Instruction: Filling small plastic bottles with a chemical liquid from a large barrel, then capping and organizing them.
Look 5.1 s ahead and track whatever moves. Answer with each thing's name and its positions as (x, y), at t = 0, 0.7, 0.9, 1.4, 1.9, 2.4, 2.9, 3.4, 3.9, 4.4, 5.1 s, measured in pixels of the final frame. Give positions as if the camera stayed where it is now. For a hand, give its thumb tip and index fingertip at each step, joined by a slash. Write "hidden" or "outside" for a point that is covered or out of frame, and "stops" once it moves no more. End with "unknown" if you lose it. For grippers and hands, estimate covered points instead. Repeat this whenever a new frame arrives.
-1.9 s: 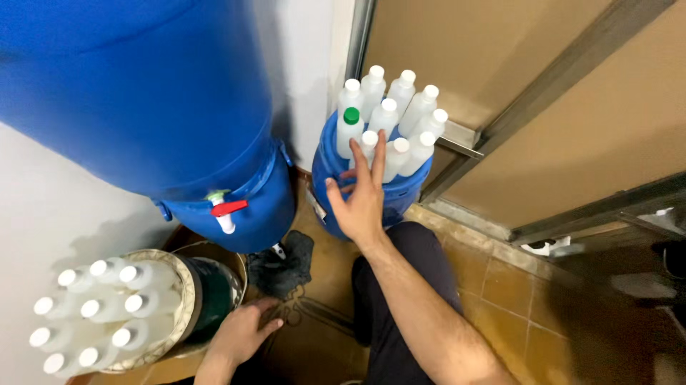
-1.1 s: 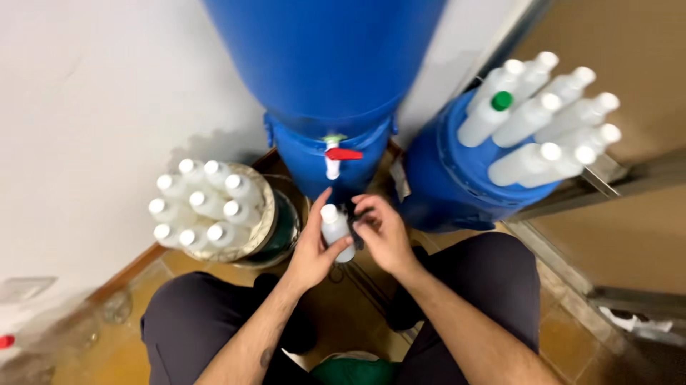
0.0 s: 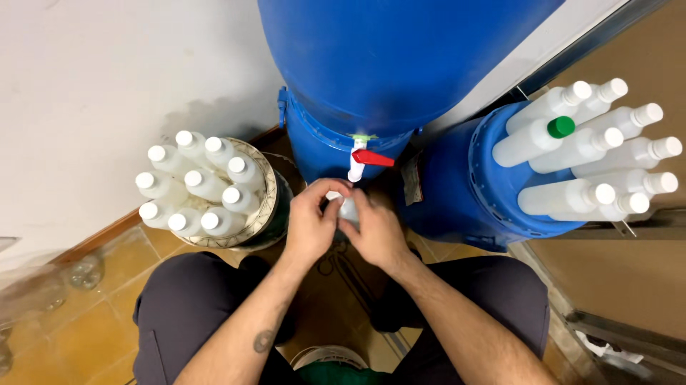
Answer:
small translucent plastic bottle: (347, 211) (348, 189) stops
white screw cap: (333, 197) (333, 238) stops
red tap handle: (372, 158) (372, 158) (374, 160) (365, 169) stops
left hand: (341, 200)/(351, 195) (330, 185)/(342, 206) (332, 183)/(343, 205) (332, 185)/(344, 205) (333, 185)/(344, 204) (338, 188)/(349, 207) stops
right hand: (337, 223)/(350, 194) (338, 200)/(354, 170) (375, 184)/(395, 149) (372, 211)/(381, 174) (365, 206)/(374, 169) (357, 188)/(360, 169) stops

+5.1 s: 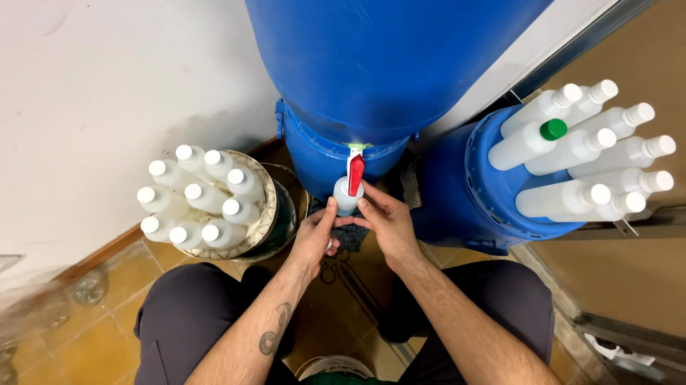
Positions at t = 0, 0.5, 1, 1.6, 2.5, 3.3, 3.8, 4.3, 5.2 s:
small translucent plastic bottle: (347, 197) (347, 197) (347, 196) (347, 196) (346, 195) (348, 196) (346, 196) (342, 218) (351, 221)
white screw cap: (330, 245) (330, 244) (329, 244) (329, 245) hidden hidden (328, 243) (327, 202) (334, 209)
red tap handle: (355, 174) (355, 174) (355, 174) (355, 174) (357, 174) (368, 164) stops
left hand: (336, 195)/(345, 213) (336, 195)/(345, 213) (336, 195)/(344, 211) (336, 194)/(344, 211) (335, 195)/(344, 210) (335, 197)/(343, 212) (325, 196)/(339, 214) (331, 200)/(348, 190) (349, 211)/(337, 203)
right hand: (356, 198)/(359, 177) (355, 198)/(358, 176) (355, 198)/(357, 176) (351, 206)/(357, 176) (343, 192)/(367, 163) (382, 161)/(365, 154) (336, 210)/(345, 178) (325, 233)/(335, 197) (337, 234)/(342, 201)

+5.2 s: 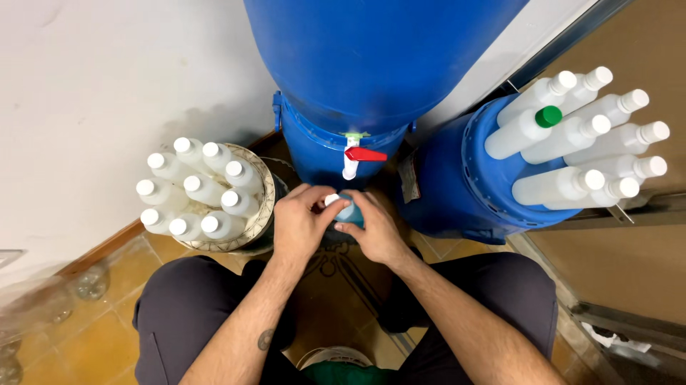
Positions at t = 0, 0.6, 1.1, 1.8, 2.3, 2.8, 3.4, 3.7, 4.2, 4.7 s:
small translucent plastic bottle: (349, 213) (348, 210) (343, 217) (351, 223) (476, 166) (513, 168) (526, 168) stops
white screw cap: (332, 201) (334, 200) (337, 207) (345, 208) (507, 172) (528, 159) (563, 157) stops
small translucent plastic bottle: (514, 135) (514, 135) (514, 135) (514, 135) (514, 135) (514, 135) (514, 135) (514, 135) (441, 170) (363, 225)
green screw cap: (549, 117) (549, 117) (549, 117) (549, 117) (549, 117) (549, 117) (549, 117) (549, 117) (464, 142) (353, 201)
left hand: (347, 202)/(336, 195) (338, 206)/(330, 197) (360, 223)/(365, 198) (356, 219)/(353, 207) (358, 223)/(357, 215) (351, 230)/(350, 221) (351, 233)/(351, 224) (348, 234)/(347, 225) (362, 226)/(356, 208) (359, 226)/(362, 200)
right hand: (336, 226)/(340, 193) (337, 225)/(341, 193) (340, 225)/(343, 196) (340, 237)/(341, 199) (470, 168)/(509, 150) (502, 161)/(531, 148) (484, 150)/(516, 121) (465, 139)/(528, 100) (428, 168)/(438, 144) (365, 199)/(367, 199)

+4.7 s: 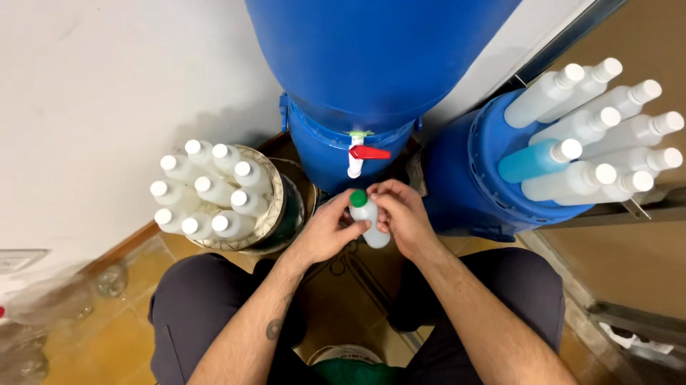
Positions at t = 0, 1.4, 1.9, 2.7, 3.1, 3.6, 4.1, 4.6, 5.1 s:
small translucent plastic bottle: (370, 222) (349, 194) (352, 188) stops
green screw cap: (359, 199) hidden (334, 229) hidden hidden hidden hidden hidden hidden
red tap handle: (369, 153) (369, 153) (370, 152) (362, 162) stops
left hand: (366, 223)/(369, 197) (310, 195)/(325, 196) (337, 178)/(351, 203) (337, 181)/(347, 200) stops
right hand: (371, 196)/(373, 196) (340, 201)/(355, 171) (369, 179)/(390, 142) (367, 214)/(371, 169) (363, 233)/(364, 173) (353, 241)/(356, 173) (359, 225)/(358, 174) (363, 220)/(360, 173) (365, 219)/(360, 175)

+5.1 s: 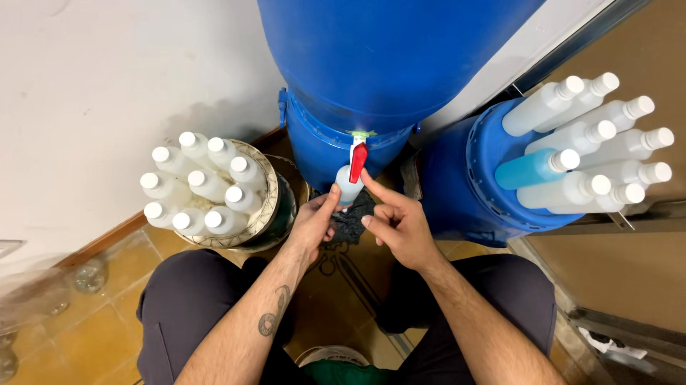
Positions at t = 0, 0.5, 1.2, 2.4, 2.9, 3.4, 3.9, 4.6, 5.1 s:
red tap handle: (358, 163) (358, 162) (358, 162) (358, 162) (358, 162) (359, 161) (362, 162) (370, 153) (372, 152)
left hand: (337, 182)/(341, 197) (337, 182)/(339, 195) (338, 183)/(337, 194) (337, 183)/(337, 193) (338, 183)/(338, 194) (338, 183)/(337, 192) (338, 183)/(338, 193) (338, 182)/(339, 194) (335, 207)/(346, 201)
right hand: (363, 220)/(360, 175) (366, 213)/(361, 175) (412, 185)/(394, 166) (401, 170)/(397, 164) (354, 187)/(372, 159) (337, 176)/(372, 155) (346, 181)/(369, 152) (384, 152)/(369, 142) (333, 202)/(344, 175)

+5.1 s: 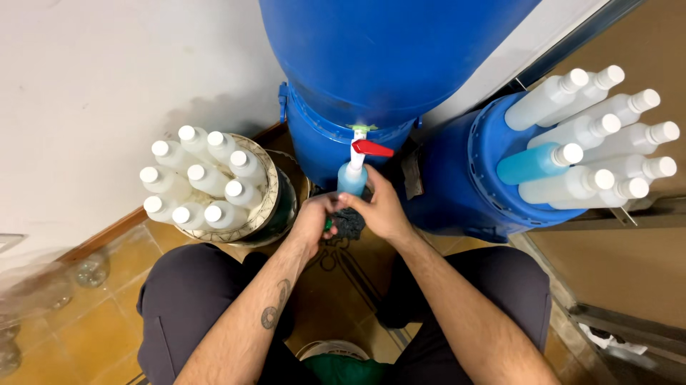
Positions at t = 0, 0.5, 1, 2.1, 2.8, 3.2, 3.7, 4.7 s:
small translucent plastic bottle: (352, 182) (345, 209) (355, 202) (351, 203) (355, 204) (351, 203) (357, 220) (497, 145)
green screw cap: (328, 225) (328, 191) (341, 191) (340, 186) (346, 193) (350, 191) (350, 201) (506, 138)
left hand: (336, 203)/(347, 196) (354, 189)/(342, 184) (347, 202)/(347, 185) (330, 187)/(337, 170) (349, 197)/(355, 186) (333, 185)/(337, 161) (358, 212)/(362, 195) (364, 227)/(368, 225)
right hand: (335, 198)/(345, 171) (328, 222)/(335, 191) (340, 216)/(344, 183) (335, 220)/(341, 184) (338, 219)/(348, 184) (337, 219)/(343, 185) (343, 239)/(345, 200) (493, 140)/(515, 113)

